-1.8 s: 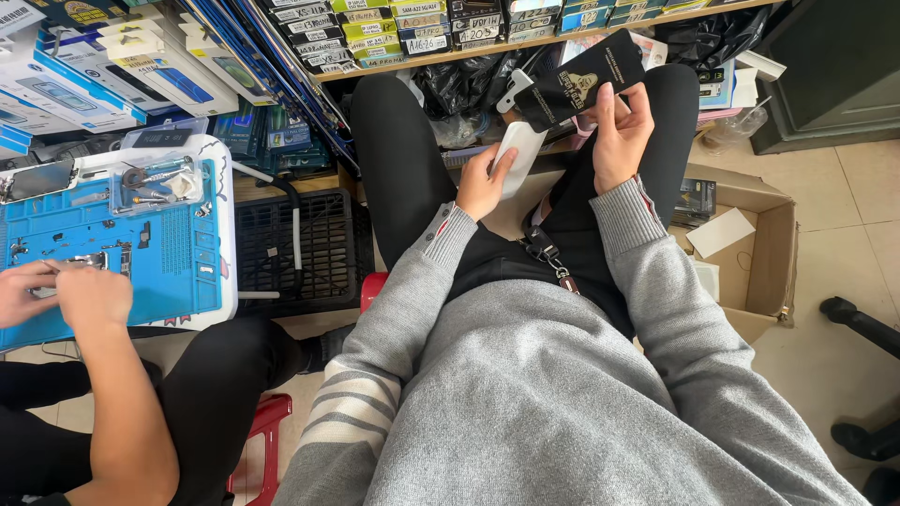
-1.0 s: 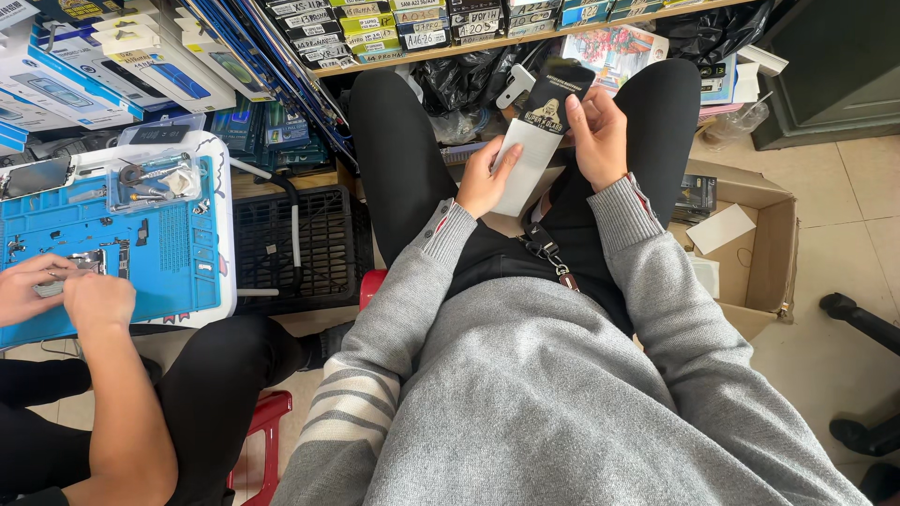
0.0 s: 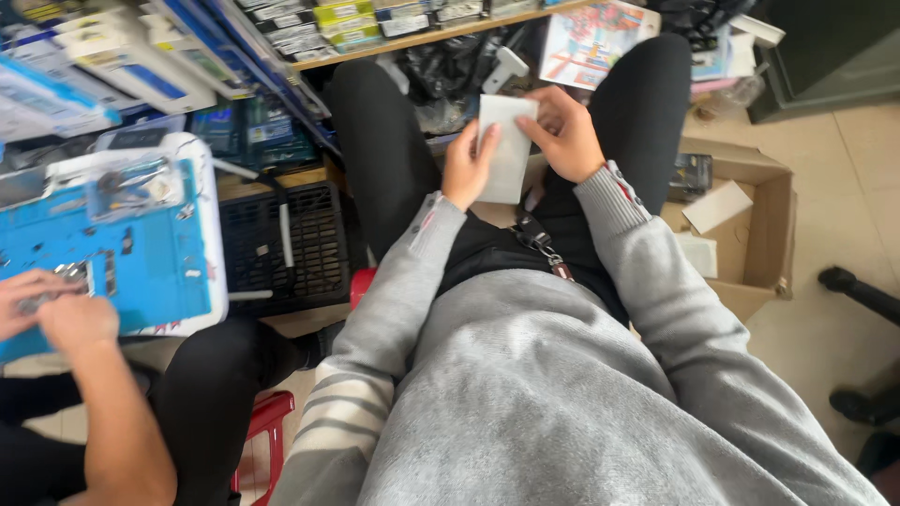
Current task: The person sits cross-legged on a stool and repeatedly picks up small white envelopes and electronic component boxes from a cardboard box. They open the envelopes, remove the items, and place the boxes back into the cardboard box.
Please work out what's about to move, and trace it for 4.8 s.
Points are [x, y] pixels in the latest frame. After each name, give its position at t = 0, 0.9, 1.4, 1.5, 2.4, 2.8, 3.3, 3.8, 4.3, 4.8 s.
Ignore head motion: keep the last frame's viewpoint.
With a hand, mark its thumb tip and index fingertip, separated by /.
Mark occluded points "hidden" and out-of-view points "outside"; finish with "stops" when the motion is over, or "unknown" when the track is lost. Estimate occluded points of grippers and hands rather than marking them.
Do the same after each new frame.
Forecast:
single white envelope: [505, 146] [738, 197] [677, 263] [674, 262] [676, 261] [674, 264] hidden hidden hidden hidden
stack of white envelopes: [696, 254] [696, 254] [696, 254] [696, 254] [696, 254] [674, 243] [677, 242] [674, 247] [683, 249] [763, 134]
left hand: [495, 128]/[498, 134] [517, 144]/[526, 146] [539, 160]/[546, 158] [542, 160]/[547, 158] [551, 161]/[552, 161] [548, 160]/[551, 161] [549, 159]/[551, 161] [548, 161]/[551, 163] [552, 159]/[555, 161] [559, 131]/[565, 131]
right hand: [519, 118]/[525, 105] [747, 195]/[763, 201] [684, 267]/[705, 278] [680, 270]/[715, 278] [687, 272]/[676, 245] [683, 271]/[672, 246] [687, 272]/[676, 252] [680, 279]/[676, 249] [677, 276]/[671, 265] [747, 171]/[748, 171]

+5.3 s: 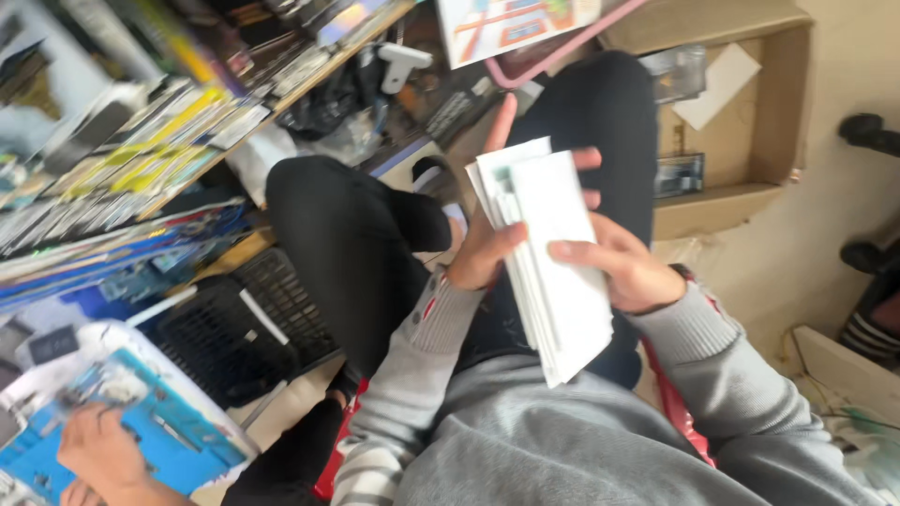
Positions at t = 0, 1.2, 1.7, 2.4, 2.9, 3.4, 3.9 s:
stack of white envelopes: [546, 257] [396, 225] [332, 228] [411, 209] [467, 238] [488, 212] [496, 209]
left hand: [525, 226]/[506, 102] [383, 181]/[394, 147] [340, 226]/[302, 197] [444, 360]/[431, 325] [455, 250]/[489, 231] [461, 221]/[493, 205] [444, 209]/[469, 163]
right hand: [557, 248]/[538, 230] [492, 240]/[469, 198] [453, 236]/[461, 169] [540, 182]/[527, 169] [485, 237]/[504, 208] [676, 133]/[678, 137] [640, 189]/[632, 173]

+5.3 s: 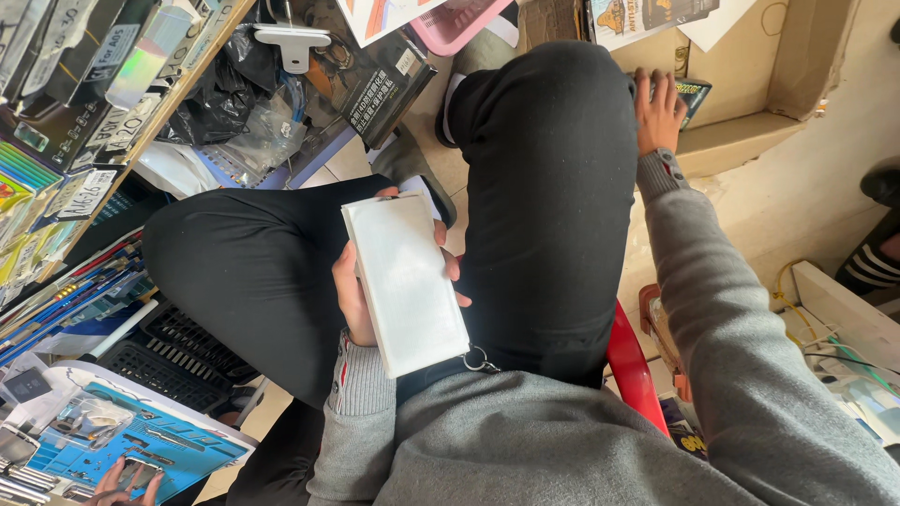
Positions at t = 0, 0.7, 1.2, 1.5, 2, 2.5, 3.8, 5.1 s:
stack of white envelopes: [406, 282] [293, 325] [132, 399] [139, 388] [112, 418] [115, 413] [142, 373] hidden
gray antistatic screen protector box: [681, 98] [589, 406] [145, 458] [178, 430] [195, 413] [177, 449] [173, 462] [115, 447]
left hand: [353, 241]/[397, 200] [208, 310]/[230, 253] [57, 428]/[36, 371] [73, 415]/[54, 353] [65, 448]/[36, 375] [68, 436]/[35, 371] [138, 372]/[78, 340] [306, 362]/[188, 275]
right hand: [622, 97]/[641, 70] [669, 462]/[731, 213] [295, 368]/[221, 299] [310, 361]/[231, 290] [315, 362]/[249, 283] [305, 369]/[212, 292] [287, 380]/[225, 301] [272, 336]/[215, 258]

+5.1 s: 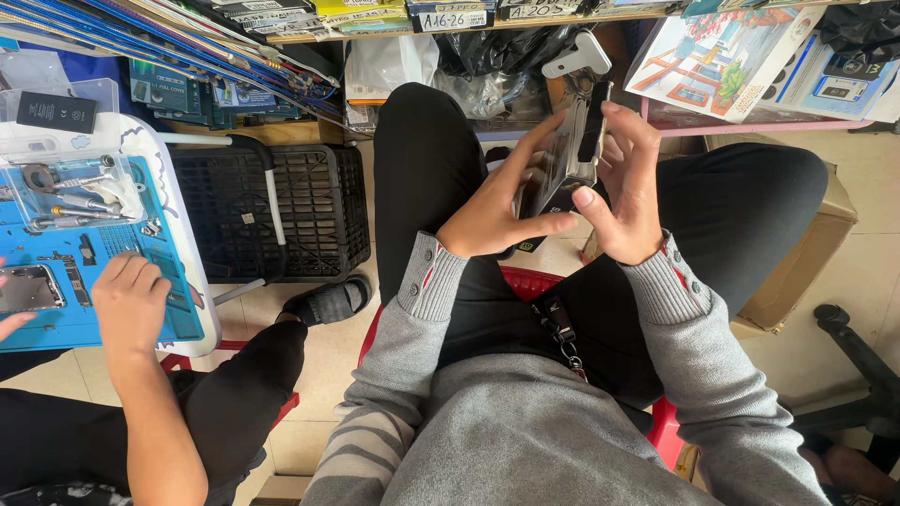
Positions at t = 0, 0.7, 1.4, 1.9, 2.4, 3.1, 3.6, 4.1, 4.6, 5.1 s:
gray antistatic screen protector box: [562, 157] [565, 163] [569, 162] [567, 162] [569, 156] [658, 195] [870, 266] [737, 203] [720, 203] [731, 202]
left hand: [582, 227]/[568, 108] [583, 216]/[563, 119] [583, 210]/[563, 116] [580, 212]/[565, 112] [587, 205]/[562, 104] [632, 242]/[661, 151] [661, 218]/[664, 148] [460, 231]/[431, 193] [376, 304]/[363, 281] [385, 329]/[392, 315]
right hand: [579, 191]/[615, 109] [611, 177]/[627, 98] [621, 162]/[617, 94] [615, 165]/[606, 95] [632, 162]/[617, 94] [665, 220]/[715, 154] outside/[883, 326] [715, 210]/[709, 226] [706, 201]/[693, 231] [806, 188]/[795, 182]

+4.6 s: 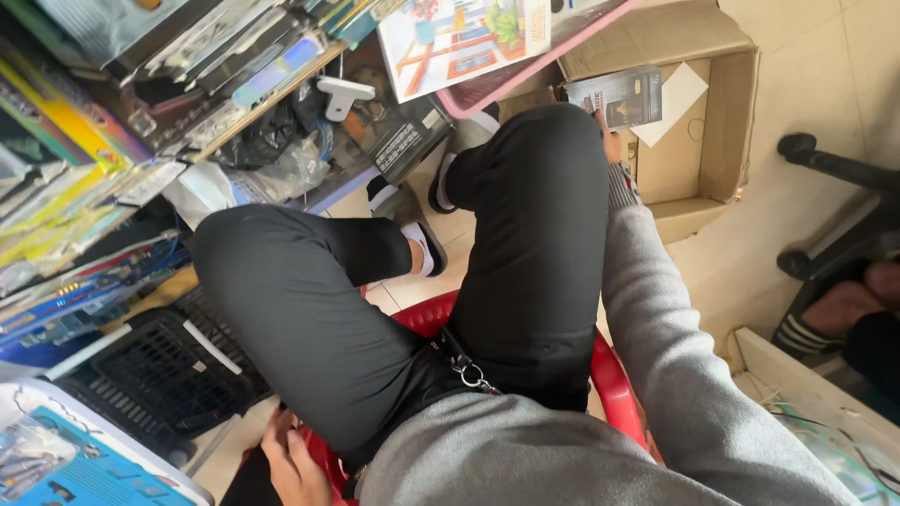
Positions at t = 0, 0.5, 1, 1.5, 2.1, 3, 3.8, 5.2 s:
dark screen protector box with curved stripes: hidden hidden hidden hidden [105, 131] [170, 273] [317, 303] [296, 311]
left hand: [287, 432]/[274, 410] [313, 443]/[315, 426] [310, 441]/[315, 430] [310, 454]/[314, 437] [318, 454]/[318, 440] [317, 453]/[308, 433] [333, 311]/[264, 294] [293, 309]/[248, 304]
right hand: [598, 107]/[612, 134] [632, 88]/[620, 86] [275, 225]/[241, 222] [208, 189]/[123, 150] [191, 182]/[116, 159] [283, 312]/[269, 310] [363, 279]/[347, 272] [356, 286]/[352, 270]

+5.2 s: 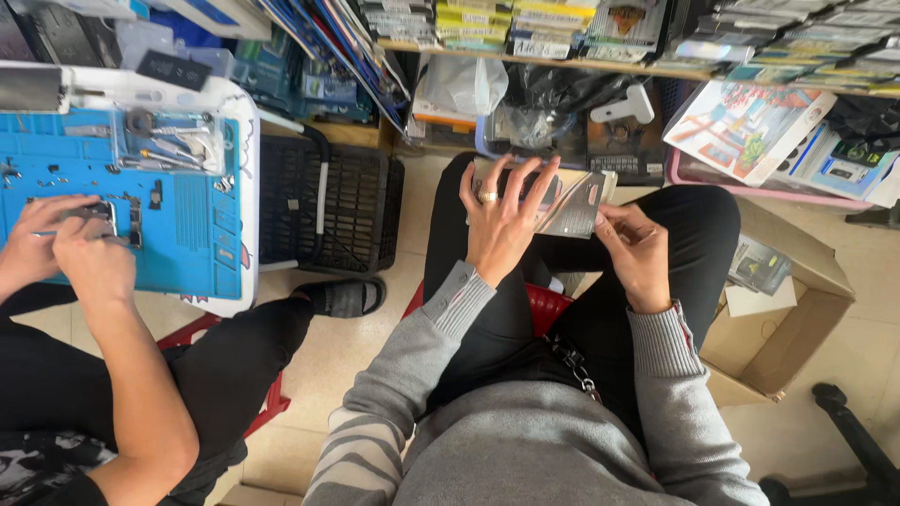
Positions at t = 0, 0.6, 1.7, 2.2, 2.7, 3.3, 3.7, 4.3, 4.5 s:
left hand: [530, 198]/[559, 159] [528, 202]/[563, 166] [538, 198]/[566, 166] [530, 201]/[570, 169] [544, 197]/[573, 168] [532, 196]/[570, 166] [536, 193]/[564, 160] [549, 195]/[566, 163] [550, 195]/[565, 161]
right hand: [592, 217]/[596, 205] [588, 228]/[584, 232] [592, 222]/[596, 209] [594, 225]/[596, 219] [595, 222]/[601, 222] [602, 217]/[605, 215] [610, 210]/[606, 209] [598, 213]/[600, 216] [605, 208]/[608, 215]

